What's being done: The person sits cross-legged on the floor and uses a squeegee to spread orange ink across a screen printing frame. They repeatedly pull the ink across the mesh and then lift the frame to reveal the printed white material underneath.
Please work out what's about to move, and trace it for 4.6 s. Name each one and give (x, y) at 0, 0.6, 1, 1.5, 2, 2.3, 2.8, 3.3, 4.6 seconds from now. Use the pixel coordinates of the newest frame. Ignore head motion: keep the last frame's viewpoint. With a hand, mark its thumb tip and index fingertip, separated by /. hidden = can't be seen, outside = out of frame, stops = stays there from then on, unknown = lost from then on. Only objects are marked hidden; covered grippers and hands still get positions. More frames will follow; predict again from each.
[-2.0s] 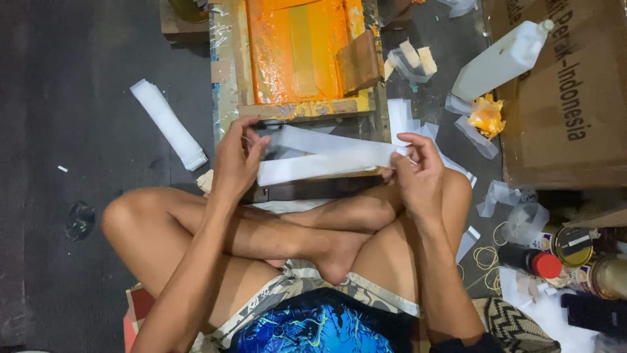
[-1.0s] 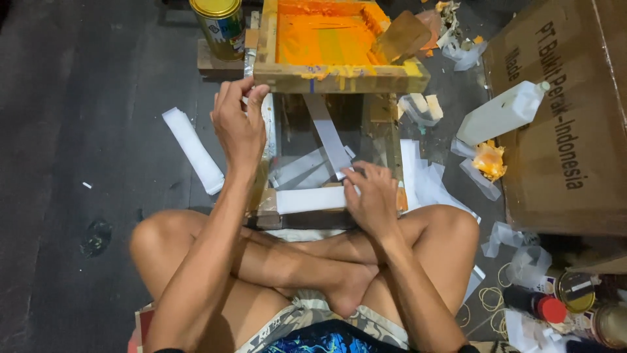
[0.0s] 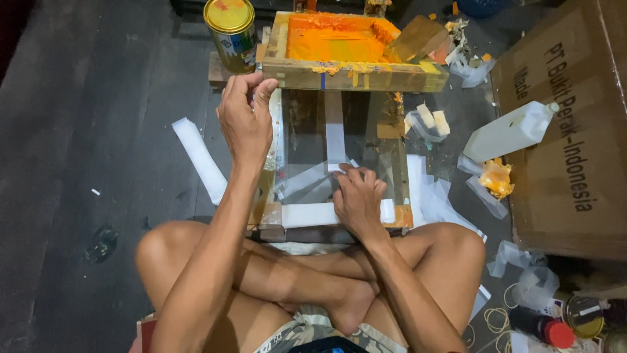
wooden screen printing frame with orange ink: (343, 47) (344, 45) (341, 45) (343, 48) (335, 90) stops
wooden squeegee: (416, 40) (416, 40) (416, 40) (416, 40) (416, 40) (416, 40) (371, 94) (326, 76) (327, 130)
left hand: (274, 78)/(266, 79) (273, 78)/(264, 79) (273, 78)/(263, 79) (273, 82)/(262, 81) (283, 164)/(274, 157) (282, 169)/(274, 162) (284, 100)/(277, 100) (282, 102)/(278, 101) (292, 105)/(277, 103)
right hand: (341, 192)/(335, 179) (339, 187)/(333, 174) (338, 186)/(331, 174) (338, 188)/(331, 174) (344, 196)/(332, 187) (349, 190)/(338, 178) (369, 113)/(377, 109) (336, 97)/(328, 89) (344, 147)/(336, 145)

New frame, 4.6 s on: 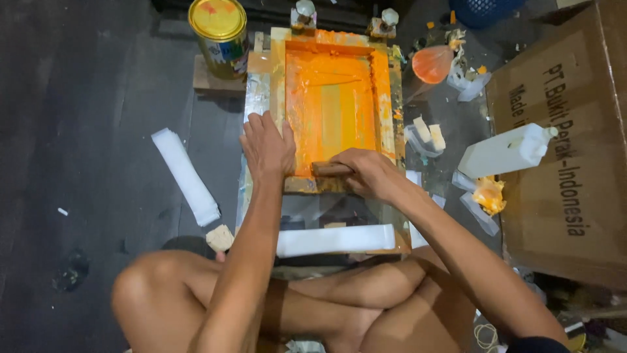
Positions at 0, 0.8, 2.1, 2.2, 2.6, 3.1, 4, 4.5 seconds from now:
wooden squeegee: (335, 171) (335, 89) (328, 110) (329, 134) (333, 179) (330, 99) (337, 126) (331, 149)
right hand: (345, 172)/(336, 170) (337, 95)/(326, 90) (326, 118)/(320, 103) (332, 143)/(323, 130) (340, 189)/(328, 174) (325, 110)/(321, 91) (341, 137)/(329, 119) (334, 160)/(323, 144)

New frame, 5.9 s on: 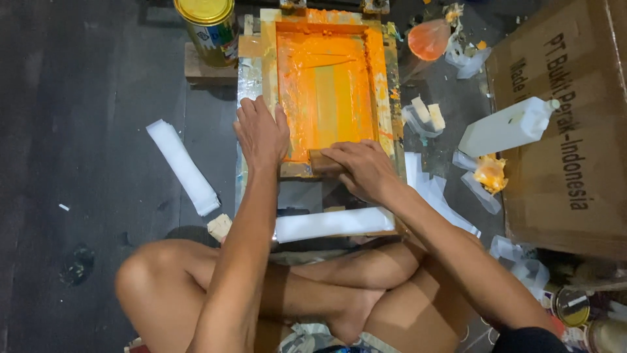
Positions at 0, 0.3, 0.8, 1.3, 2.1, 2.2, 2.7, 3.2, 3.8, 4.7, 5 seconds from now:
wooden squeegee: (330, 162) (330, 161) (326, 86) (331, 160) (325, 116) (328, 140) (331, 162) (323, 86) (329, 163) (329, 157) (328, 162)
right hand: (336, 170)/(323, 155) (335, 167)/(324, 155) (323, 100)/(315, 83) (331, 167)/(327, 158) (330, 124)/(315, 113) (333, 147)/(321, 135) (336, 167)/(327, 159) (323, 97)/(314, 83) (339, 171)/(325, 161) stops

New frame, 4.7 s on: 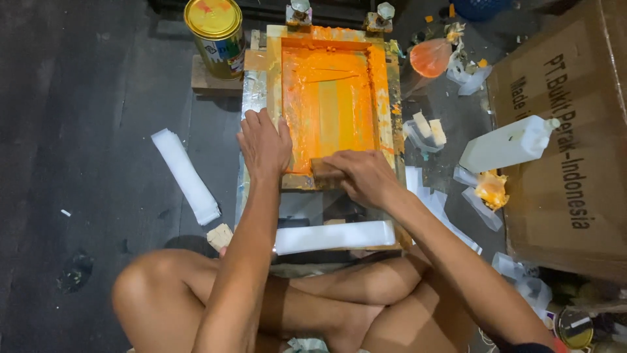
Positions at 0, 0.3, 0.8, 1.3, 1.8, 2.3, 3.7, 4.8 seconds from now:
wooden screen printing frame with orange ink: (330, 105) (330, 105) (330, 105) (330, 105) (330, 105) (330, 112) (343, 70) (333, 108)
wooden squeegee: (332, 170) (332, 174) (329, 98) (330, 175) (378, 141) (381, 146) stops
thin white fabric strip: hidden hidden hidden hidden hidden hidden (319, 184) (189, 125)
left hand: (284, 119)/(268, 114) (284, 120)/(269, 115) (282, 119)/(268, 115) (282, 120)/(268, 115) (281, 118)/(267, 114) (292, 179)/(269, 161) (287, 114)/(262, 102) (146, 152)/(152, 153)
right hand: (339, 175)/(328, 169) (340, 179)/(327, 171) (330, 108)/(317, 88) (337, 179)/(325, 171) (373, 142)/(387, 135) (381, 149)/(406, 140) (331, 220)/(328, 216) (190, 154)/(181, 109)

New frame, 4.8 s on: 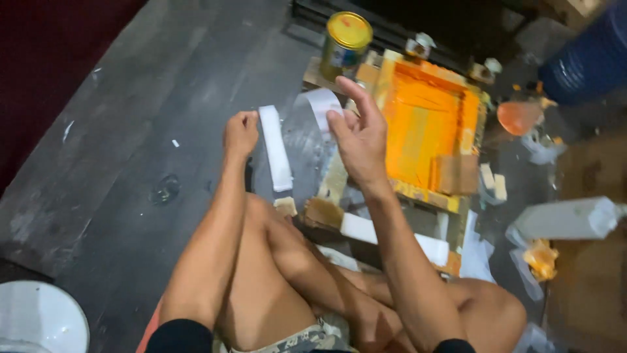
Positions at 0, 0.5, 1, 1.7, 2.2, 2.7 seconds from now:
thin white fabric strip: (313, 98) (281, 145) stops
left hand: (253, 113)/(255, 116) (266, 139)/(268, 143) (273, 141)/(269, 144) (278, 142)/(272, 149) (355, 185)/(358, 185) (360, 222)/(362, 217)
right hand: (331, 113)/(344, 77) (294, 159)/(300, 150) (289, 162)/(290, 158) (293, 147)/(291, 147) (418, 207)/(414, 194) (406, 240)/(417, 225)

